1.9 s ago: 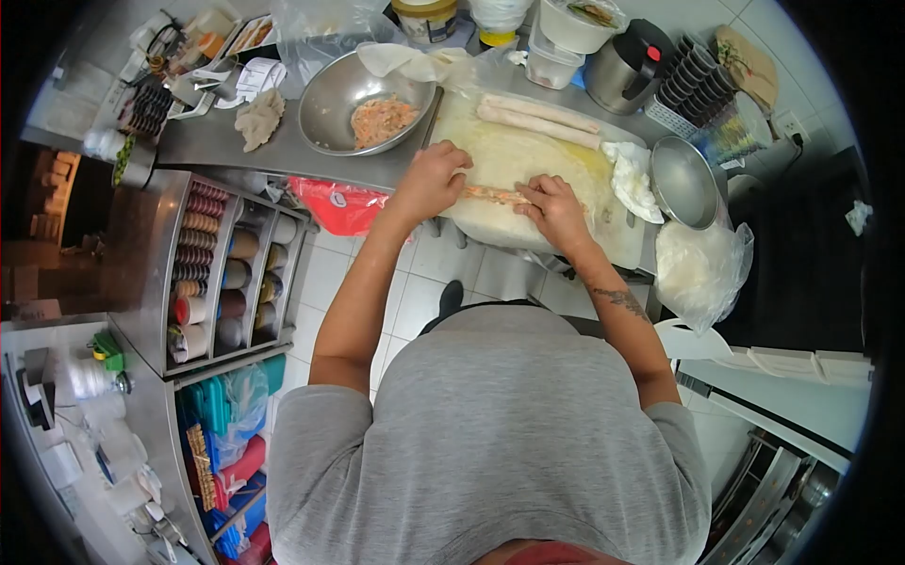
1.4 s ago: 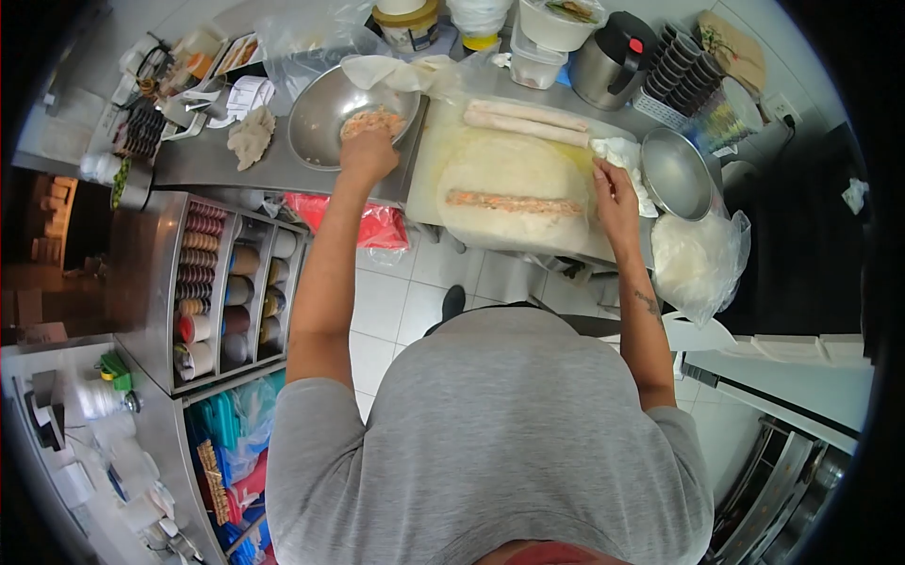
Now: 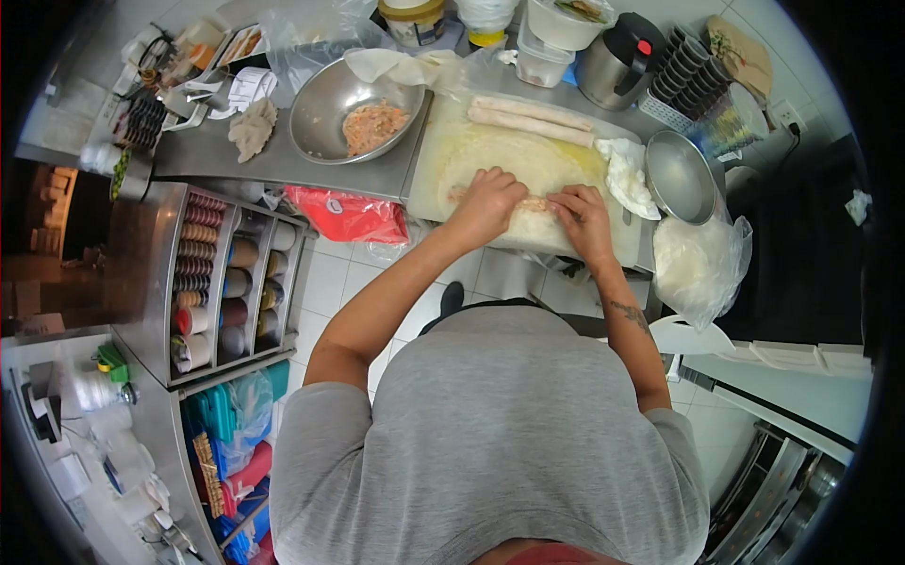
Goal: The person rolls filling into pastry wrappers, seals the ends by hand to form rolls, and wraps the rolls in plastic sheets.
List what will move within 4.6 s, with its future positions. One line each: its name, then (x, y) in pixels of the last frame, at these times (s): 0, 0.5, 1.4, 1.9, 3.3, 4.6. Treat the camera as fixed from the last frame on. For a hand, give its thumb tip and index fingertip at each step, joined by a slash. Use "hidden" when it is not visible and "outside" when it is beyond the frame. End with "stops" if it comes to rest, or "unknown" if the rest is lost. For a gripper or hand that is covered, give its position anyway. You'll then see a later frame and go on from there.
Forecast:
left hand: (514, 202)/(523, 198) (510, 202)/(512, 197) (475, 203)/(478, 188) (457, 201)/(464, 187) (485, 263)/(500, 244) (486, 201)/(491, 187)
right hand: (553, 208)/(552, 196) (533, 210)/(530, 191) (490, 207)/(490, 185) (478, 207)/(480, 172) (541, 259)/(530, 256) (529, 215)/(525, 183)

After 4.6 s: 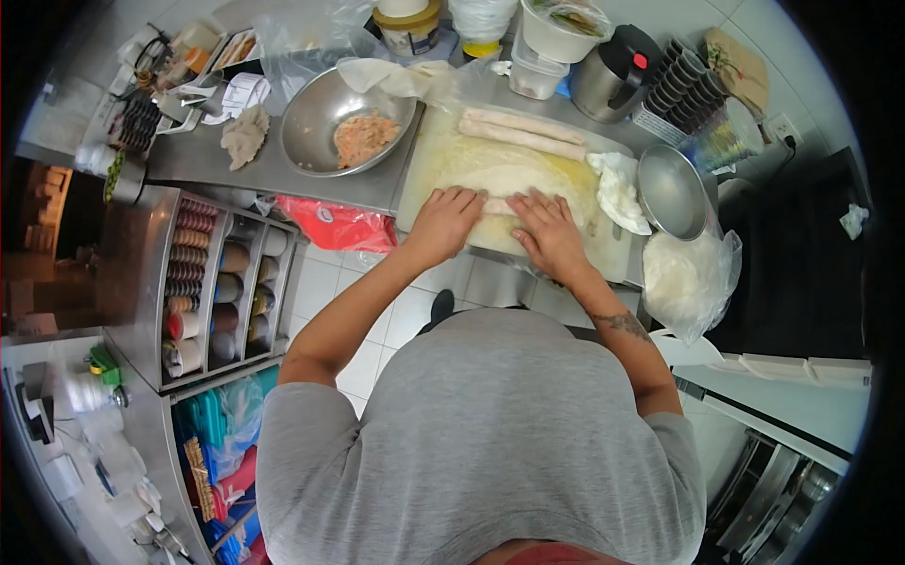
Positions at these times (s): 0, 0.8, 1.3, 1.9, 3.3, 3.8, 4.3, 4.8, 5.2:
pastry wrapper roll: (499, 205) (507, 212) (501, 211) (506, 212) (511, 198) (509, 191) (513, 187) stops
left hand: (475, 216)/(480, 202) (466, 222)/(469, 198) (480, 222)/(485, 200) (476, 220)/(479, 199) (486, 206)/(504, 192) (485, 196)/(502, 181) (485, 193)/(503, 179) (481, 193)/(498, 177) (478, 186)/(499, 171)
right hand: (518, 230)/(514, 198) (555, 235)/(549, 206) (510, 225)/(509, 198) (539, 230)/(535, 203) (532, 198)/(521, 183) (522, 203)/(514, 184) (544, 189)/(540, 181) (532, 195)/(525, 176) (549, 193)/(537, 169)

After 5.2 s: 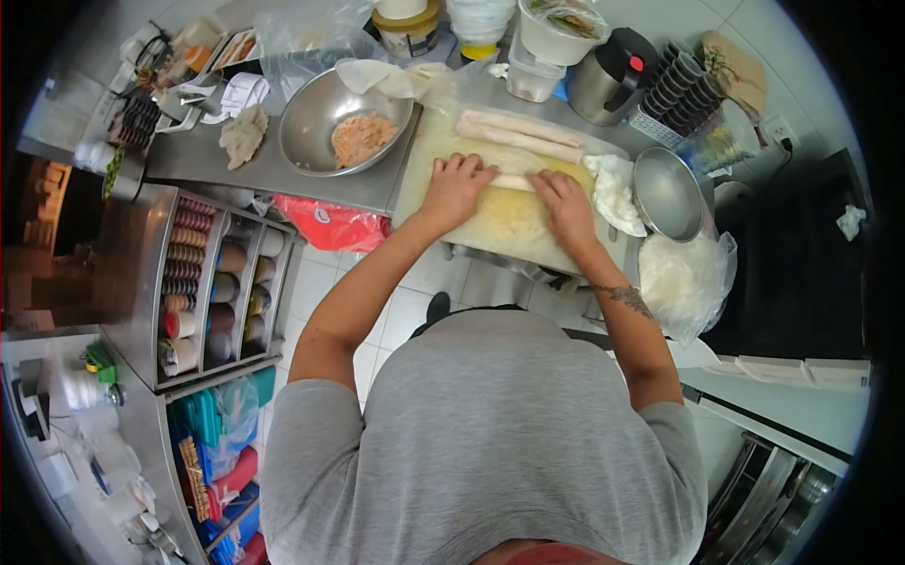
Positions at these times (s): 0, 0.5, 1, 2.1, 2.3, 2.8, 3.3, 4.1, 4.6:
pastry wrapper roll: (509, 182) (506, 177) (504, 177) (506, 172) (507, 180) (506, 184) (507, 175) (507, 163) (495, 150)
left hand: (473, 187)/(495, 172) (477, 185)/(485, 170) (473, 180)/(484, 170) (469, 180)/(489, 165) (471, 185)/(491, 171) (471, 189)/(490, 176) (475, 182)/(492, 169) (480, 174)/(489, 155) (487, 151)/(488, 135)
right hand: (545, 194)/(532, 171) (534, 192)/(527, 168) (530, 189)/(520, 170) (535, 185)/(521, 163) (538, 192)/(524, 173) (533, 204)/(518, 178) (537, 188)/(524, 162) (505, 176)/(502, 151) (491, 168)/(503, 155)

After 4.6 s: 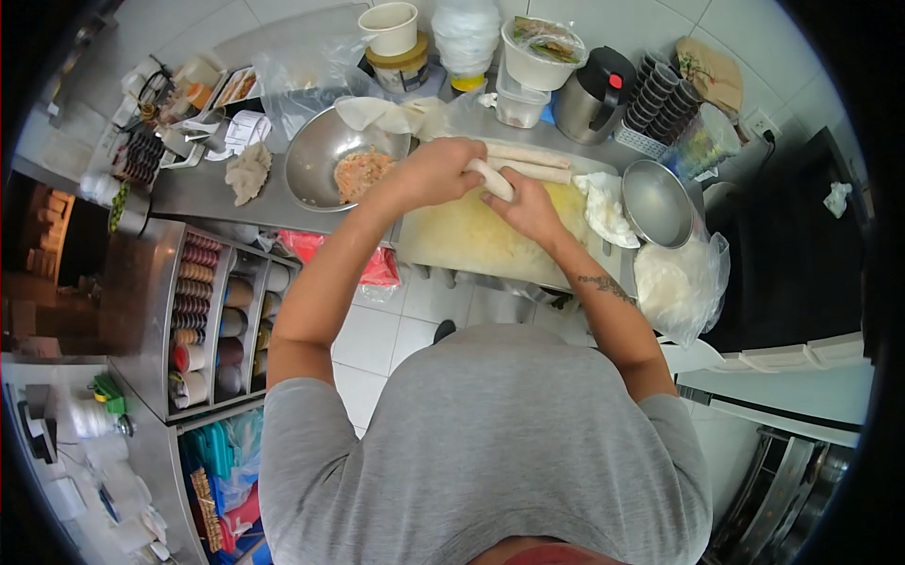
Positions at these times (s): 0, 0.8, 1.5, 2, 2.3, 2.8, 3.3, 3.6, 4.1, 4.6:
pastry wrapper roll: (489, 178) (540, 221) (556, 173) (557, 134) (598, 169) (610, 177) (542, 159) (530, 161) (532, 172) (534, 196)
left hand: (482, 180)/(482, 164) (548, 213)/(540, 202) (540, 141)/(563, 126) (525, 125)/(554, 109) (608, 181)/(621, 180) (622, 152)/(641, 149) (511, 154)/(550, 135) (476, 159)/(524, 134) (512, 152)/(546, 132) (522, 169)/(580, 115)
right hand: (487, 196)/(497, 182) (498, 221)/(498, 210) (525, 173)/(527, 187) (524, 123)/(527, 143) (561, 153)/(565, 174) (583, 153)/(585, 172) (518, 133)/(512, 139) (501, 142)/(512, 152) (500, 159)/(496, 164) (506, 153)/(504, 155)

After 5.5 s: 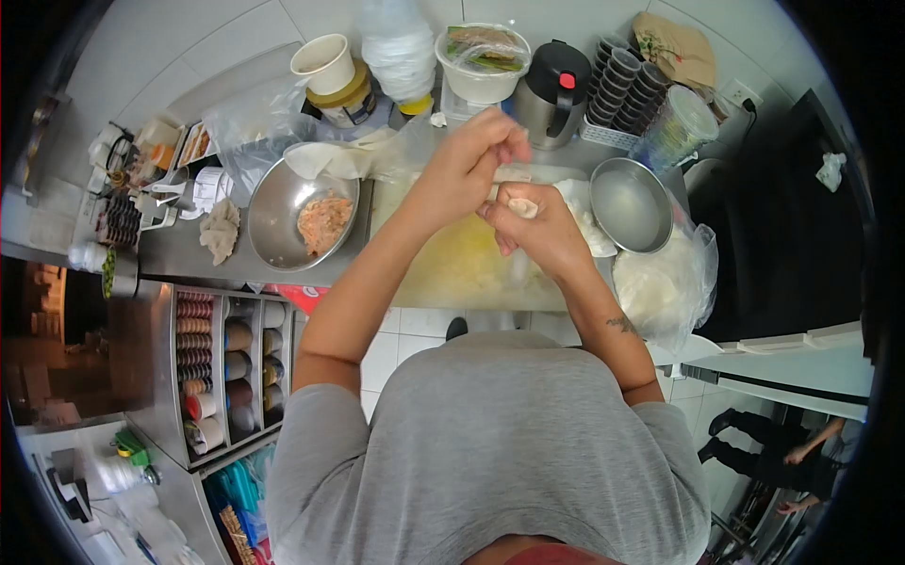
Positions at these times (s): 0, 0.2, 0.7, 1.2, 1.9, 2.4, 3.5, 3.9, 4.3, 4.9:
pastry wrapper roll: (520, 223) (536, 246) (569, 229) (512, 234) (435, 243) (435, 240) (469, 215) (479, 212) (519, 231) (563, 223)
left hand: (496, 173)/(522, 158) (572, 202)/(594, 208) (539, 166)/(557, 151) (498, 234)/(505, 222) (479, 263)/(480, 243) (423, 247)/(428, 227) (434, 207)/(445, 190) (440, 229)/(478, 208) (535, 187)/(555, 180) (599, 172)/(614, 171)
right hand: (484, 215)/(502, 233) (492, 241)/(518, 263) (532, 201)/(549, 227) (522, 180)/(502, 183) (492, 259)/(486, 240) (453, 255)/(451, 232) (432, 219)/(434, 218) (452, 205)/(454, 213) (469, 232)/(487, 254) (524, 207)/(536, 231)

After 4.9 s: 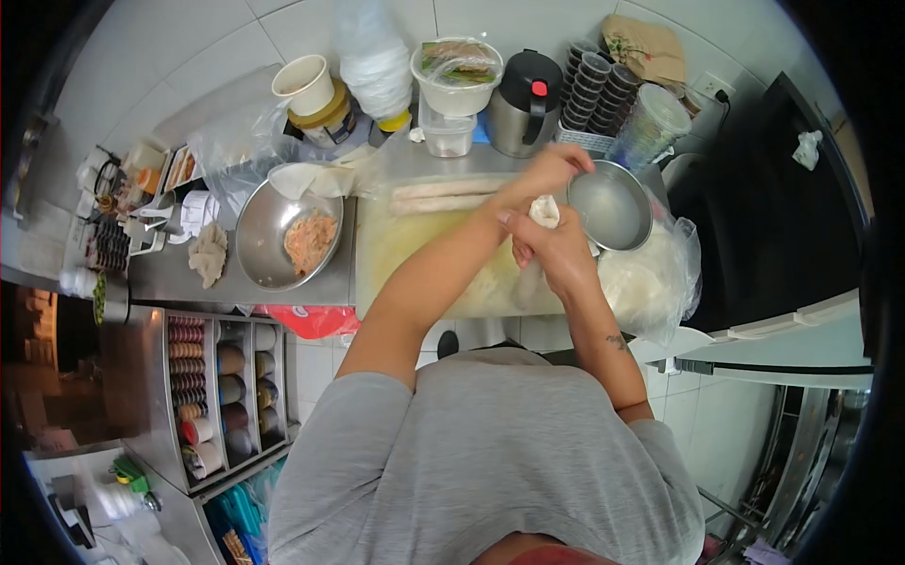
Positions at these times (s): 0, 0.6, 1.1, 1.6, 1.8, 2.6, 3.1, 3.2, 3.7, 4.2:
pastry wrapper roll: (542, 226) (460, 231) (441, 246) (448, 259) (450, 256) (477, 246) (533, 244) (540, 232) (470, 226) (446, 252)
left hand: (575, 175)/(591, 173) (434, 226)/(459, 204) (421, 226)/(427, 210) (427, 229)/(436, 218) (419, 230)/(437, 219) (484, 206)/(498, 190) (572, 216)/(586, 213) (554, 187)/(575, 179) (435, 216)/(441, 186) (421, 268)/(427, 249)
right hand: (503, 213)/(515, 235) (426, 206)/(429, 215) (401, 257)/(409, 254) (412, 238)/(417, 241) (416, 229)/(420, 234) (427, 257)/(461, 264) (488, 247)/(517, 260) (498, 229)/(522, 244) (446, 192)/(447, 203) (485, 262)/(479, 235)

